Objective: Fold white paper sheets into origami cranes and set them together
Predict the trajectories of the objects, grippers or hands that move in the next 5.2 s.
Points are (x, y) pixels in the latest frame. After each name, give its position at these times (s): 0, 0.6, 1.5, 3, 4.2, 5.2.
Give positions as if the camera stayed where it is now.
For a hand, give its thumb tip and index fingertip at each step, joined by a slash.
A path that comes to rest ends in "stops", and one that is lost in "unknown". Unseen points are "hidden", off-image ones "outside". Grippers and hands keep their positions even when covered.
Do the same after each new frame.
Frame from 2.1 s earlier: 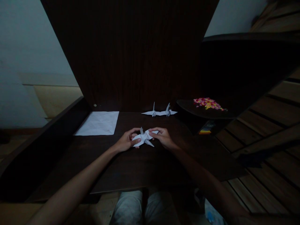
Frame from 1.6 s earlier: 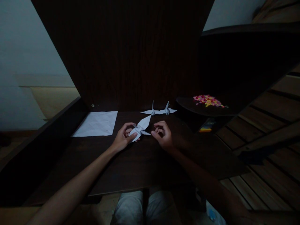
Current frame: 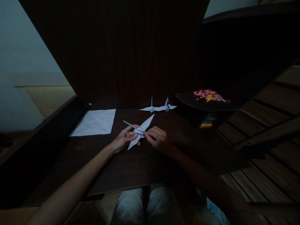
right hand: (146, 136)/(144, 137) (148, 138)/(146, 137) (147, 137)/(146, 135) (147, 129)/(150, 135) (149, 130)/(149, 138) (147, 134)/(150, 141)

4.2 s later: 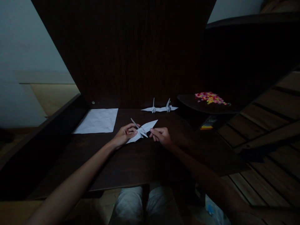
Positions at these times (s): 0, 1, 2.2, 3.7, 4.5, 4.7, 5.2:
white origami crane: (142, 132) (143, 127) (141, 133) (169, 113) (169, 114) stops
left hand: (139, 133)/(140, 127) (140, 132)/(138, 128) (138, 133)/(138, 128) (137, 127)/(138, 129) (138, 128)/(138, 129) (138, 128)/(138, 129) (132, 127)/(132, 126)
right hand: (150, 130)/(151, 138) (149, 133)/(151, 141) (147, 133)/(150, 133) (171, 113)/(174, 115) (172, 116)/(173, 118) (172, 116)/(173, 117) (162, 126)/(164, 131)

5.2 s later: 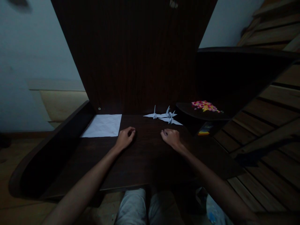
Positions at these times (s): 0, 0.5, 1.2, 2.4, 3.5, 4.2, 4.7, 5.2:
white paper sheet: (104, 126) (104, 126) (103, 124) (105, 121) (139, 135) (140, 131) (138, 133) (135, 136)
left hand: (135, 132)/(136, 131) (123, 128)/(117, 125) (117, 127)/(115, 129) (118, 123)/(117, 124) (119, 125)/(113, 128) (128, 122)/(126, 119) (132, 129)/(131, 126) (127, 123)/(130, 124)
right hand: (163, 131)/(165, 136) (149, 130)/(151, 136) (149, 131)/(150, 137) (147, 129)/(149, 135) (149, 132)/(147, 130) (151, 129)/(150, 127) (146, 134)/(144, 125) (144, 144)/(138, 131)

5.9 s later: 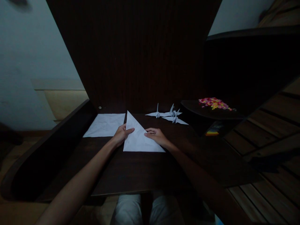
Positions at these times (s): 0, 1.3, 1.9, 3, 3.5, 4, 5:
white paper sheet: (138, 136) (139, 133) (143, 137) (149, 136) (149, 136) (144, 130) (141, 135)
left hand: (136, 129)/(134, 127) (135, 128)/(128, 119) (140, 131)/(131, 118) (138, 138)/(142, 133) (138, 133)/(140, 130) (139, 130)/(138, 126) (140, 134)/(141, 130)
right hand: (145, 135)/(144, 132) (150, 133)/(148, 128) (149, 136)/(148, 133) (152, 131)/(152, 129) (154, 129)/(151, 127) (147, 133)/(148, 129) (150, 129)/(148, 129)

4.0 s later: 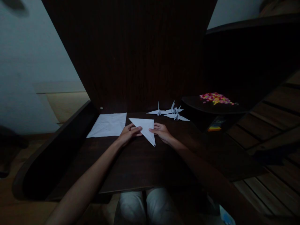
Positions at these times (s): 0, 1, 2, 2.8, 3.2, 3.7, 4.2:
white paper sheet: (147, 128) (144, 134) (147, 132) stops
left hand: (142, 128)/(140, 124) (143, 132)/(143, 128) (149, 142)/(148, 128) (148, 142)/(145, 125) (149, 145)/(147, 124) (149, 144)/(148, 130) (147, 138)/(147, 133)
right hand: (149, 131)/(150, 127) (152, 127)/(151, 127) (154, 123)/(153, 129) (149, 129)/(150, 134) (153, 125)/(152, 130) (156, 122)/(157, 128) (153, 127)/(155, 127)

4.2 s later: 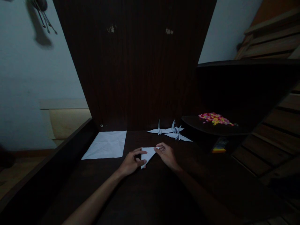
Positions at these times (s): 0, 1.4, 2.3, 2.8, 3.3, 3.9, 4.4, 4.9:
white paper sheet: (147, 154) (145, 161) (145, 159) (148, 162) (148, 157) (149, 159) (147, 169) (142, 165)
left hand: (148, 162)/(148, 154) (144, 167)/(149, 155) (139, 163)/(149, 152) (142, 161)/(146, 148) (144, 158)/(143, 142) (147, 160)/(142, 142) (145, 154)/(138, 140) (140, 148)/(138, 146)
right hand: (154, 148)/(156, 148) (148, 160)/(144, 153) (153, 159)/(147, 153) (154, 156)/(150, 152) (155, 153)/(151, 150) (155, 152)/(154, 145) (151, 157)/(148, 154) (154, 162)/(148, 156)

